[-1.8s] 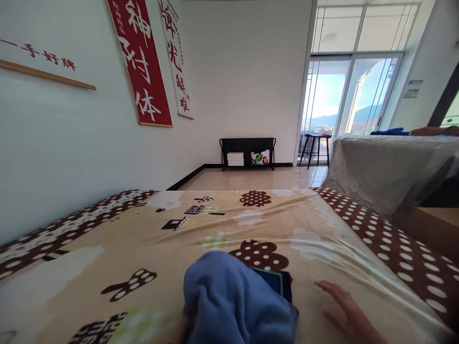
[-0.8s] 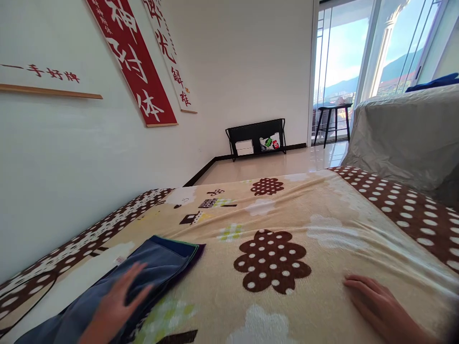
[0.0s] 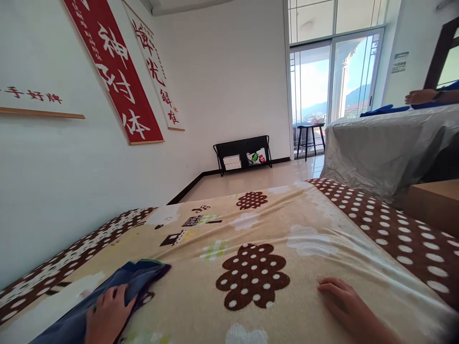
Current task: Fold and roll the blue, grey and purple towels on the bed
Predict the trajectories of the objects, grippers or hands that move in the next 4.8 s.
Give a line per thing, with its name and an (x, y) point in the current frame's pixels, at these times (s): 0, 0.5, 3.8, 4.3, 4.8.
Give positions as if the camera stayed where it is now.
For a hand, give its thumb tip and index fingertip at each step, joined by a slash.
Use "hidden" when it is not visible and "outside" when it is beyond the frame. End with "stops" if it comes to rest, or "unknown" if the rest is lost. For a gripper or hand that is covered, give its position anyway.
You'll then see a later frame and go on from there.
grey-blue towel: (97, 308) hidden (267, 317) outside outside
right hand: (325, 299)/(318, 291) (329, 298)/(319, 288) outside outside (360, 257)/(368, 263)

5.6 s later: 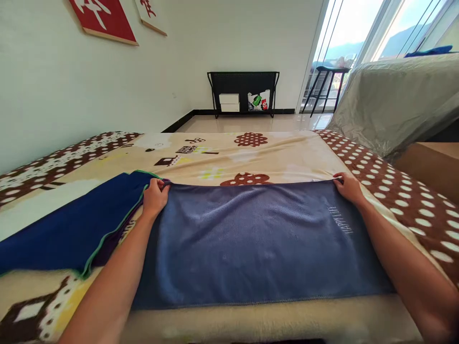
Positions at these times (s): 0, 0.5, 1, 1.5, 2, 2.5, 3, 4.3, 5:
grey-blue towel: (255, 244) (255, 242) (256, 243) (256, 243) (260, 249) (260, 251) (265, 261) stops
left hand: (169, 187)/(164, 184) (167, 188)/(165, 189) (192, 196)/(191, 189) (147, 252)/(147, 236) (114, 298)/(112, 301) (104, 301)/(101, 307) (221, 329)/(240, 304) (236, 325)/(244, 311) (157, 300)/(155, 310)
right hand: (334, 181)/(334, 178) (337, 180)/(339, 179) (301, 190)/(301, 182) (360, 228)/(355, 212) (413, 283)/(417, 282) (418, 284)/(418, 282) (327, 312)/(317, 293) (324, 305)/(321, 295) (380, 299)/(380, 291)

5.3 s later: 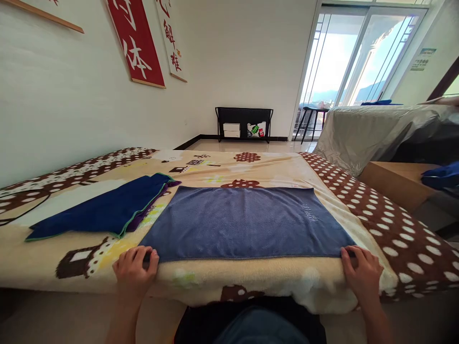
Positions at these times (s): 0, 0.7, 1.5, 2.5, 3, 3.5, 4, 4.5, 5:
left hand: (155, 251)/(154, 251) (153, 216)/(153, 210) (208, 196)/(209, 190) (205, 196)/(204, 191) (191, 195)/(186, 191) (205, 193)/(205, 188) (255, 196)/(253, 191) (276, 195)/(271, 190) (289, 195)/(284, 191)
right hand: (343, 251)/(346, 250) (304, 208)/(306, 202) (278, 190)/(282, 185) (206, 248)/(204, 229) (179, 295)/(178, 262) (210, 237)/(210, 223) (239, 257)/(240, 244) (280, 232)/(278, 222) (312, 232)/(306, 225)

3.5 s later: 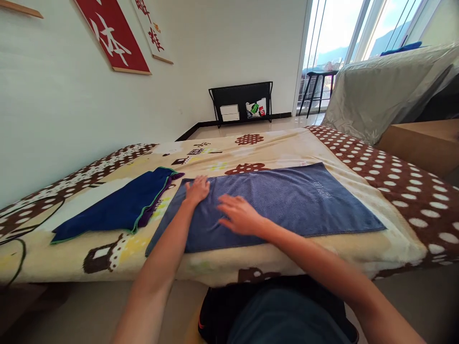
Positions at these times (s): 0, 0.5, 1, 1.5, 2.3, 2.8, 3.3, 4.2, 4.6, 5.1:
left hand: (208, 182)/(208, 177) (261, 179)/(259, 174) (283, 175)/(277, 171) (298, 174)/(291, 171) (351, 239)/(352, 229) (370, 248)/(371, 240) (357, 259)/(357, 233) (308, 272)/(313, 257) (282, 265)/(288, 235) (244, 248)/(251, 226)
right hand: (218, 226)/(217, 212) (250, 243)/(250, 230) (291, 214)/(288, 203) (326, 210)/(319, 204) (307, 171)/(308, 166) (306, 171)/(308, 165) (298, 170)/(300, 165) (259, 177)/(259, 172) (253, 180)/(255, 174) (229, 181)/(233, 176)

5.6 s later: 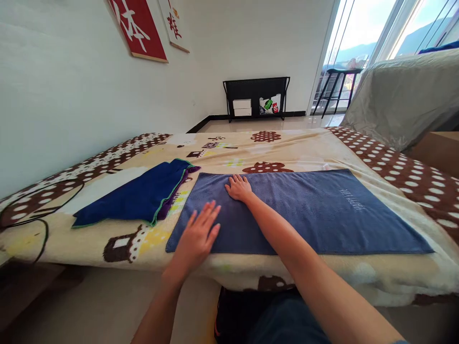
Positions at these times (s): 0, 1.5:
left hand: (218, 230)/(222, 211) (200, 223)/(200, 206)
right hand: (226, 185)/(230, 179) (264, 187)/(261, 178)

